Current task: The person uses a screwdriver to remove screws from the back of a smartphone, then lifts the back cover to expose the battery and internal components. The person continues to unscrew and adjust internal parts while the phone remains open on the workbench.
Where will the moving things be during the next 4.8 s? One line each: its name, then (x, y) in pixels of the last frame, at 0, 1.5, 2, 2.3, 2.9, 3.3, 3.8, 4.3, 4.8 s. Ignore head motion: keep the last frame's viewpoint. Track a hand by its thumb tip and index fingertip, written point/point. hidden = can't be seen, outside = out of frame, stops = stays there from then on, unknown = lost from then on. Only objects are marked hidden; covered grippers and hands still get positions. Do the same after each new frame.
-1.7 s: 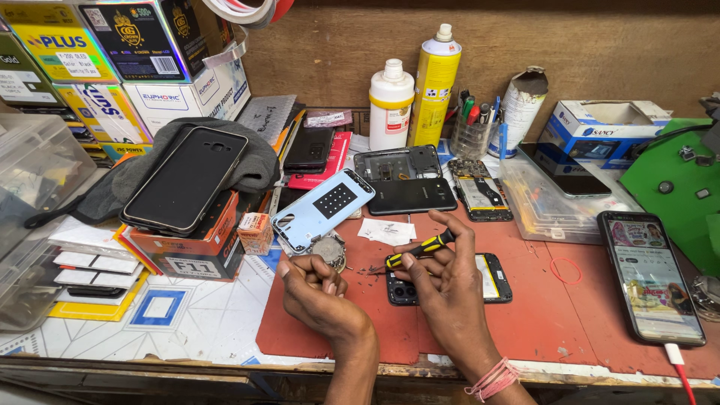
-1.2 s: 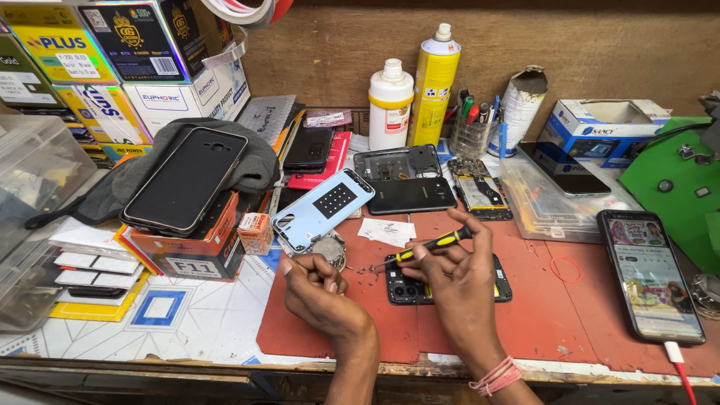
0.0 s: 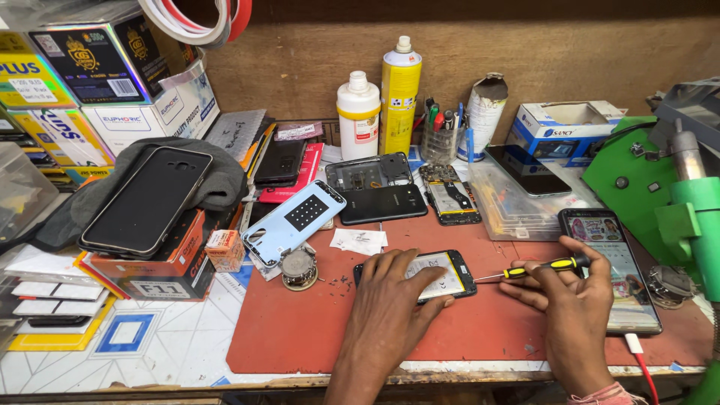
left hand: (447, 303)/(440, 271) (435, 304)/(472, 281) (437, 307)/(471, 285) (441, 311)/(469, 287) (431, 309)/(469, 286) (427, 311)/(472, 286) (441, 306)/(462, 284) stops
right hand: (540, 265)/(565, 241) (539, 265)/(565, 241) (532, 261)/(569, 236) (518, 263)/(568, 227) (514, 265)/(572, 223) (515, 267)/(572, 226) (521, 265)/(582, 224) (516, 266)/(571, 222) (517, 267)/(597, 227)

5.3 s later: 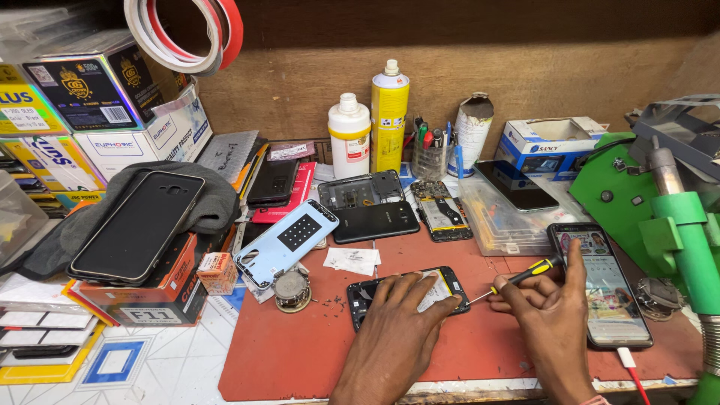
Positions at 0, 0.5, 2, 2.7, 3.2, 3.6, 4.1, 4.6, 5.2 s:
yellow and black screwdriver: (519, 279) (517, 279) (520, 278) (519, 276) (512, 275) (512, 271) (506, 264) stops
right hand: (503, 283)/(579, 244) (503, 283)/(562, 235) (509, 282)/(568, 238) (503, 282)/(556, 233) (484, 287)/(534, 238) (487, 276)/(546, 233) (485, 270)/(531, 221) (480, 265)/(530, 215) (481, 266)/(532, 214)

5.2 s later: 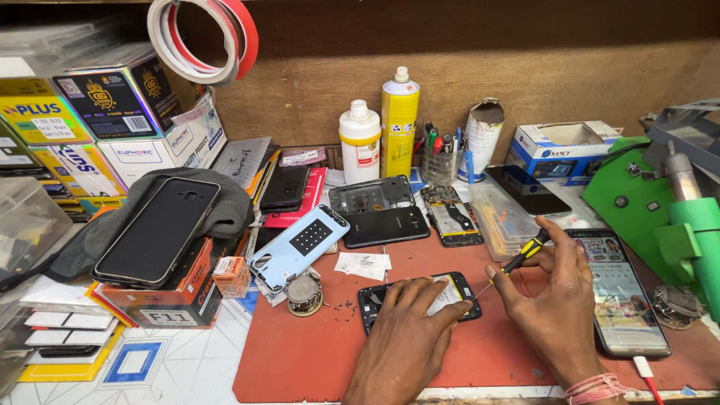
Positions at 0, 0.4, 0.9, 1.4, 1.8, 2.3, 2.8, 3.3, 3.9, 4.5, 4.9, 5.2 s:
yellow and black screwdriver: (513, 263) (508, 265) (523, 269) (529, 276) (528, 280) (518, 282) (523, 276) (524, 276) (523, 278) (501, 269) stops
right hand: (491, 270)/(542, 218) (487, 278)/(534, 219) (505, 279)/(564, 231) (514, 278)/(566, 235) (506, 281)/(559, 234) (496, 285)/(545, 238) (499, 288)/(546, 234) (505, 285)/(556, 233) (501, 287)/(551, 234) (488, 285)/(511, 226) (488, 279)/(511, 216) (494, 280)/(505, 211)

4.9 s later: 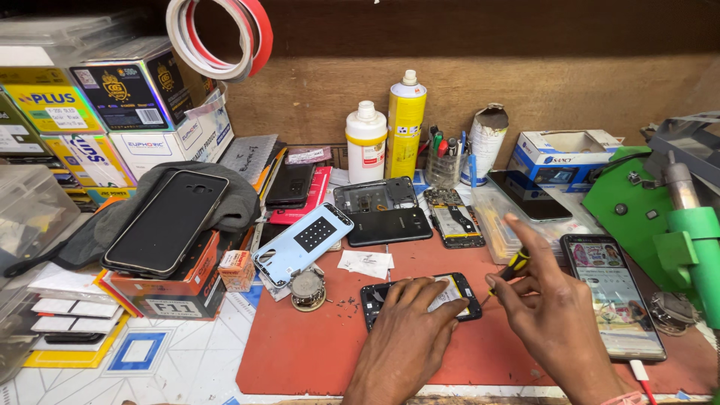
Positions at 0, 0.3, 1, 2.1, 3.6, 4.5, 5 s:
yellow and black screwdriver: (507, 273) (506, 272) (490, 270) (493, 272) (496, 278) (499, 275) (502, 276)
right hand: (490, 279)/(514, 218) (496, 280)/(508, 213) (471, 281)/(473, 220) (494, 283)/(477, 216) (491, 295)/(489, 235) (485, 285)/(500, 239) (493, 296)/(495, 223)

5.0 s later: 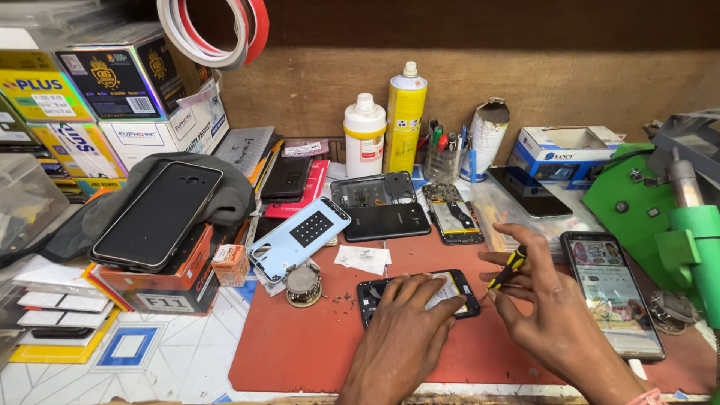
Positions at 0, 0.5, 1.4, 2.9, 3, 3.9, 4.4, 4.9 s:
yellow and black screwdriver: (505, 272) (503, 270) (501, 269) (520, 291) (519, 289) (479, 271) (480, 274) (489, 274)
left hand: (449, 322)/(459, 300) (449, 321)/(458, 298) (451, 319)/(423, 266) (432, 330)/(426, 277) (433, 329)/(428, 276) (291, 297)/(310, 288) (304, 290)/(323, 288) (343, 285)/(359, 288)
right hand: (496, 292)/(499, 217) (487, 284)/(503, 224) (480, 278)/(496, 235) (495, 298)/(530, 258) (495, 297)/(532, 253) (479, 268)/(510, 243) (485, 268)/(510, 250) (490, 273)/(527, 254)

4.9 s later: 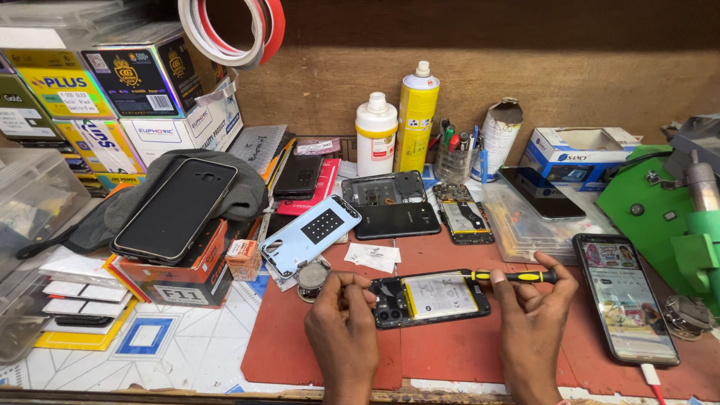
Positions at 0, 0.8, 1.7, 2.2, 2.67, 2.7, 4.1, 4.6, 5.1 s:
yellow and black screwdriver: (497, 277) (432, 257) (396, 248) (505, 266) (540, 276) (539, 276) (538, 276) (536, 275) (510, 254)
left hand: (351, 284)/(367, 287) (311, 289)/(328, 289) (315, 288)/(337, 289) (424, 305)/(408, 270) (450, 318)/(452, 288) (450, 318)/(452, 289) unknown
right hand: (499, 276)/(536, 258) (430, 258)/(461, 230) (396, 247)/(419, 216) (511, 263)/(550, 226) (531, 276)/(585, 238) (532, 277)/(584, 239) (526, 278)/(573, 243) (524, 277)/(572, 242) (497, 263)/(519, 208)

